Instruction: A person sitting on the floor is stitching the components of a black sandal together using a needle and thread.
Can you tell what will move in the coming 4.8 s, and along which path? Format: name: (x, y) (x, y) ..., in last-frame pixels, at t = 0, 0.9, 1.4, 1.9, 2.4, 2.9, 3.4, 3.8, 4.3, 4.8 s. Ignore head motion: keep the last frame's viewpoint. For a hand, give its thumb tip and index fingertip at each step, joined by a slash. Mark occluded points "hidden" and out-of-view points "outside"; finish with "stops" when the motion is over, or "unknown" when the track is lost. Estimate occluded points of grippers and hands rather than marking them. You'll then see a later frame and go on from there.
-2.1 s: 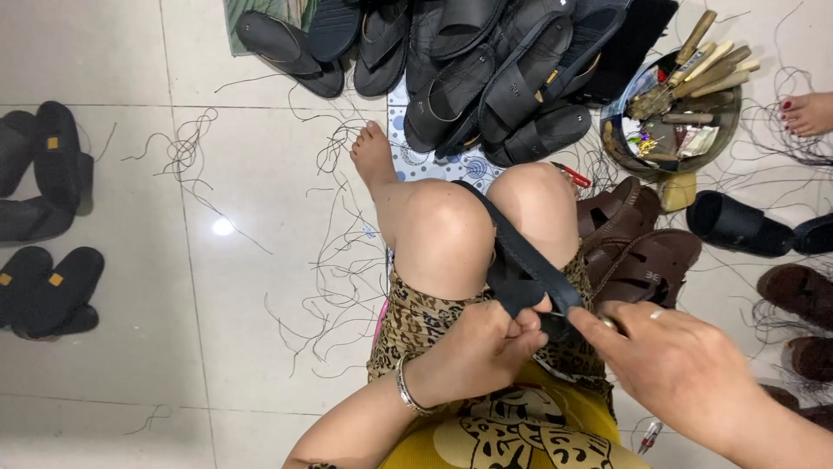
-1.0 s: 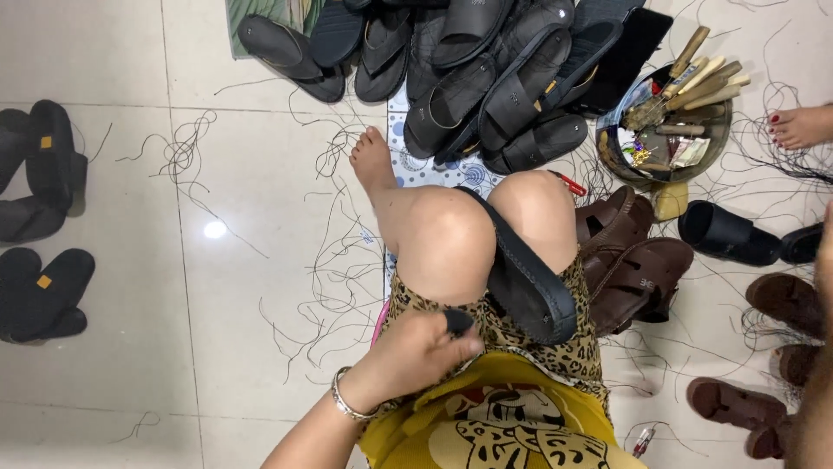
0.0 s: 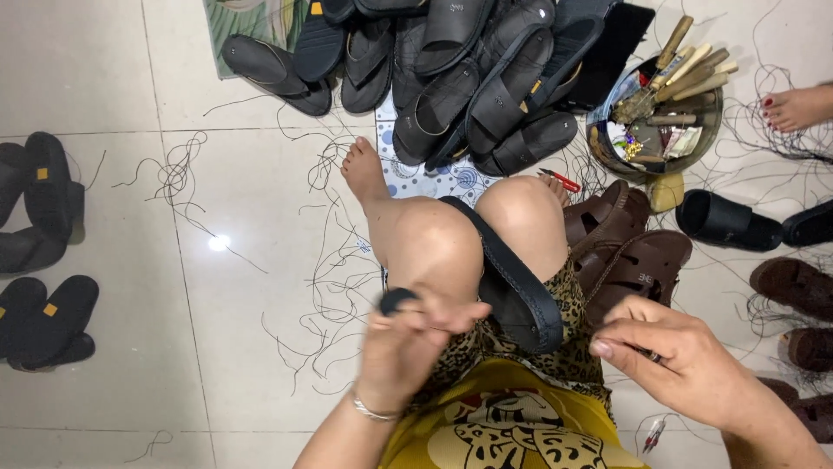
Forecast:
stitching awl needle: hidden hidden hidden hidden (570, 352) (545, 345) (551, 356) (687, 366) hidden hidden
thin black stitching thread: (588, 328) hidden hidden hidden hidden hidden hidden hidden (582, 399) (584, 360)
left hand: (423, 319)/(434, 323) (323, 308)/(333, 316) (531, 403)/(507, 360) (396, 328)/(364, 299) (555, 387)/(494, 371) (552, 383)/(504, 349) (527, 377)/(538, 373) (514, 341)/(525, 307) (502, 356)/(503, 329) (477, 402)/(472, 403)
right hand: (601, 354)/(585, 346) (509, 304)/(509, 258) (554, 314)/(555, 285) (628, 356)/(602, 308) (615, 378)/(572, 348) (561, 359)/(565, 342) (566, 366)/(560, 342) (657, 378)/(629, 328) (599, 403)/(581, 400) (797, 265)/(810, 243)

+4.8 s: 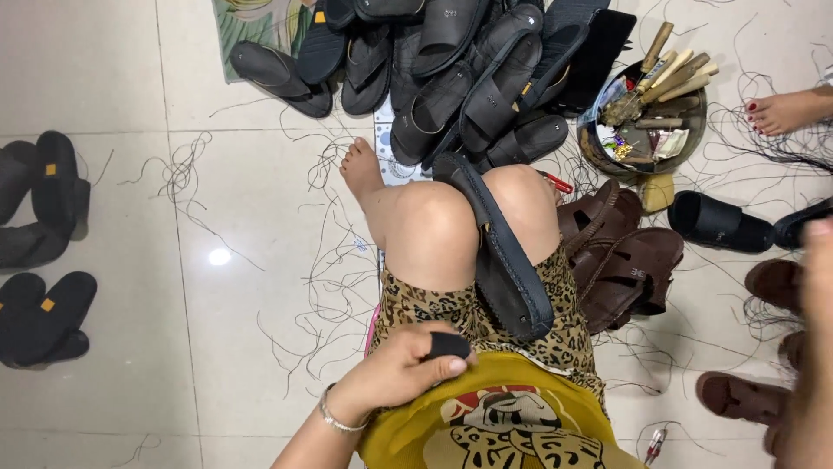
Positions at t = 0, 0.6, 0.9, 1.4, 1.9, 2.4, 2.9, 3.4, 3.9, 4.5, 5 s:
stitching awl needle: hidden (598, 278) (594, 336) (555, 316) (551, 320) hidden hidden hidden hidden (595, 284) (602, 282)
thin black stitching thread: (569, 320) (572, 285) (548, 332) hidden hidden hidden hidden (569, 333) hidden hidden hidden
left hand: (464, 360)/(460, 364) (330, 229)/(349, 247) (520, 335)/(524, 310) (361, 269)/(331, 248) (536, 327)/(509, 262) (520, 362)/(520, 344) (512, 306)/(515, 297) (478, 302)/(485, 288) (463, 342)/(434, 360) (341, 233)/(354, 263) (360, 290)/(375, 297)
right hand: (776, 232)/(787, 211) (582, 283)/(579, 327) (562, 330)/(548, 335) (593, 340)/(551, 308) (593, 339)/(558, 311) (564, 327)/(552, 310) (683, 348)/(603, 304) (587, 346)/(586, 374) (780, 195)/(759, 234) (580, 279)/(581, 325) (592, 309)/(561, 251)

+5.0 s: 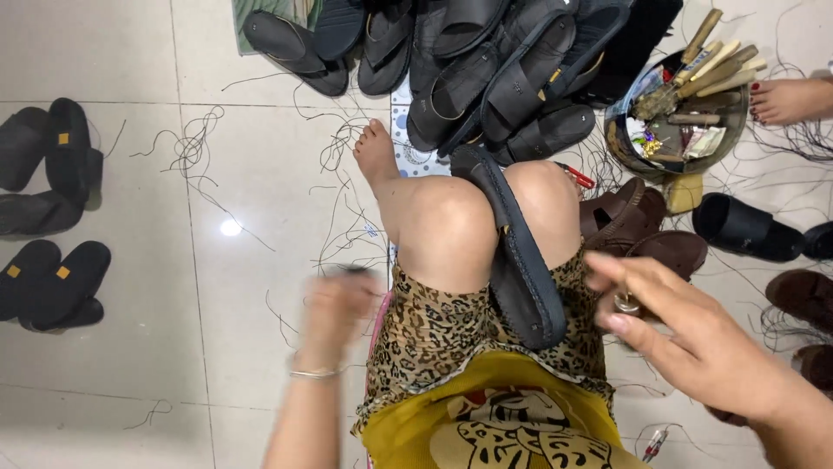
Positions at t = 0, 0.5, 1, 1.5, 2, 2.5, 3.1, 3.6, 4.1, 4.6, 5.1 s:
black slide sandal with stitched edge: (518, 250) (515, 242) (512, 233) (511, 243) (517, 242) (517, 243) (517, 243) (517, 243) (517, 243) (514, 237) (511, 227)
stitching awl needle: (626, 300) (567, 323) (553, 316) (557, 320) (667, 325) (618, 351) (611, 307) (607, 278) (583, 301) (561, 322) (556, 309)
thin black stitching thread: hidden hidden hidden hidden hidden (576, 336) (573, 309) (571, 290) hidden hidden hidden
left hand: (369, 287)/(384, 293) (535, 349)/(512, 293) (551, 337)/(528, 264) (517, 344)/(531, 335) (528, 309)/(523, 310) (503, 299)/(503, 279) (460, 327)/(477, 330) (367, 235)/(379, 255) (302, 254)/(318, 280) (551, 349)/(533, 276) (557, 343)/(538, 267)
right hand: (613, 327)/(584, 263) (605, 341)/(560, 310) (570, 328)/(571, 314) (571, 332)/(557, 301) (678, 342)/(636, 292) (592, 353)/(574, 354) (656, 248)/(651, 222) (597, 275)/(592, 314) (606, 325)/(563, 281) (614, 338)/(556, 310) (569, 319)/(550, 285)

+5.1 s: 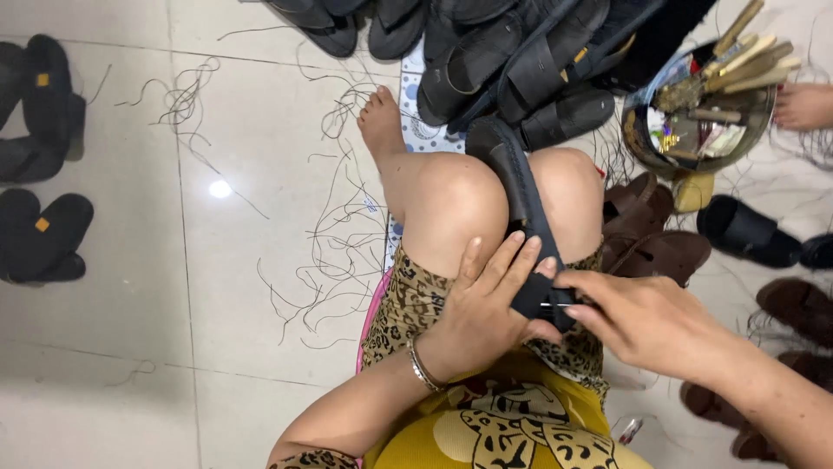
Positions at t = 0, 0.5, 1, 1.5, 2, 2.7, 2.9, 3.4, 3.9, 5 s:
black slide sandal with stitched edge: (526, 219) (554, 213) (553, 211) (556, 212) (542, 248) (540, 241) (541, 236) (533, 238) stops
stitching awl needle: (562, 306) (617, 308) (621, 311) (627, 315) (570, 331) (559, 331) (564, 328) hidden hidden hidden
thin black stitching thread: hidden hidden hidden hidden hidden (530, 328) (523, 327) (506, 325) (506, 319) hidden
left hand: (564, 343)/(552, 263) (484, 349)/(465, 360) (518, 380)/(488, 392) (517, 416)/(495, 421) (560, 423)/(512, 378) (528, 337)/(536, 328) (540, 345)/(543, 331) (532, 318)/(533, 287) (536, 318)/(528, 292) (462, 331)/(492, 333)
right hand: (575, 317)/(559, 281) (614, 315)/(614, 285) (609, 315)/(610, 284) (612, 318)/(612, 289) (583, 342)/(584, 330) (568, 342)/(567, 322) (602, 350)/(575, 324) (601, 327)/(590, 349) (599, 358)/(585, 351) (613, 304)/(610, 264)

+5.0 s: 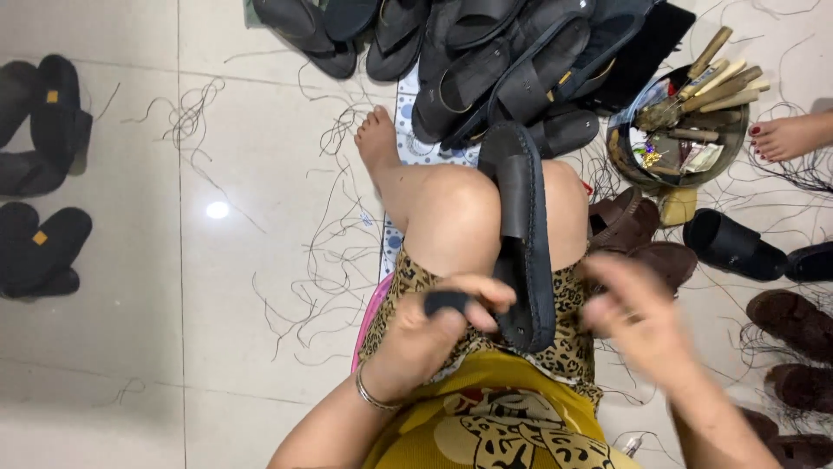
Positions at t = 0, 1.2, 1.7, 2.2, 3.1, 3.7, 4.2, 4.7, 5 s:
black slide sandal with stitched edge: (521, 234) (521, 234) (520, 219) (520, 228) (525, 222) (511, 224) (507, 225) (499, 236) (499, 236)
stitching awl needle: hidden (555, 322) (562, 317) (542, 316) (605, 309) (585, 320) (617, 319) (647, 319) (664, 319)
left hand: (453, 314)/(483, 319) (443, 289)/(417, 247) (543, 347)/(494, 315) (502, 350)/(495, 345) (553, 338)/(534, 269) (546, 334)/(527, 264) (537, 328)/(527, 269) (383, 300)/(392, 308) (378, 311)/(348, 314)
right hand: (602, 301)/(598, 263) (589, 346)/(553, 316) (572, 332)/(561, 314) (555, 327)/(553, 306) (607, 320)/(582, 284) (558, 317)/(552, 324) (676, 346)/(676, 370) unknown

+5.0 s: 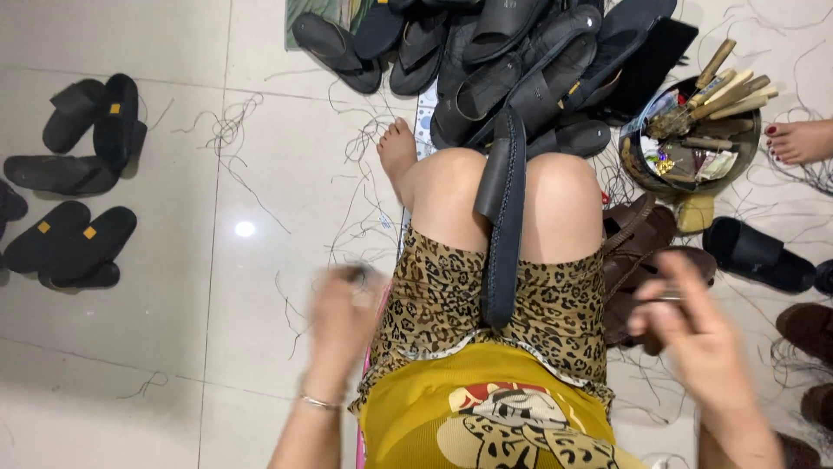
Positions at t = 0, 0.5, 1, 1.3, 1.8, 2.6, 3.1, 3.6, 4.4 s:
black slide sandal with stitched edge: (501, 216) (485, 221) (488, 221) (483, 216) (486, 218) (491, 226) (492, 236) (494, 225) (497, 215)
stitching awl needle: (666, 297) (497, 311) (502, 318) (491, 310) (494, 314) (511, 320) (529, 334) (575, 352) hidden
left hand: (391, 286)/(363, 290) (484, 325)/(444, 340) (487, 330)/(441, 345) (487, 327)/(443, 341) (485, 333)/(445, 338) (467, 322)/(471, 307) (480, 334)/(484, 305) (508, 344)/(477, 263) (475, 325)/(453, 337)
right hand: (660, 312)/(667, 260) (519, 333)/(497, 303) (523, 333)/(488, 304) (506, 323)/(488, 304) (501, 326)/(504, 294) (512, 340)/(513, 291) (544, 349)/(516, 305) (566, 362)/(552, 308) unknown

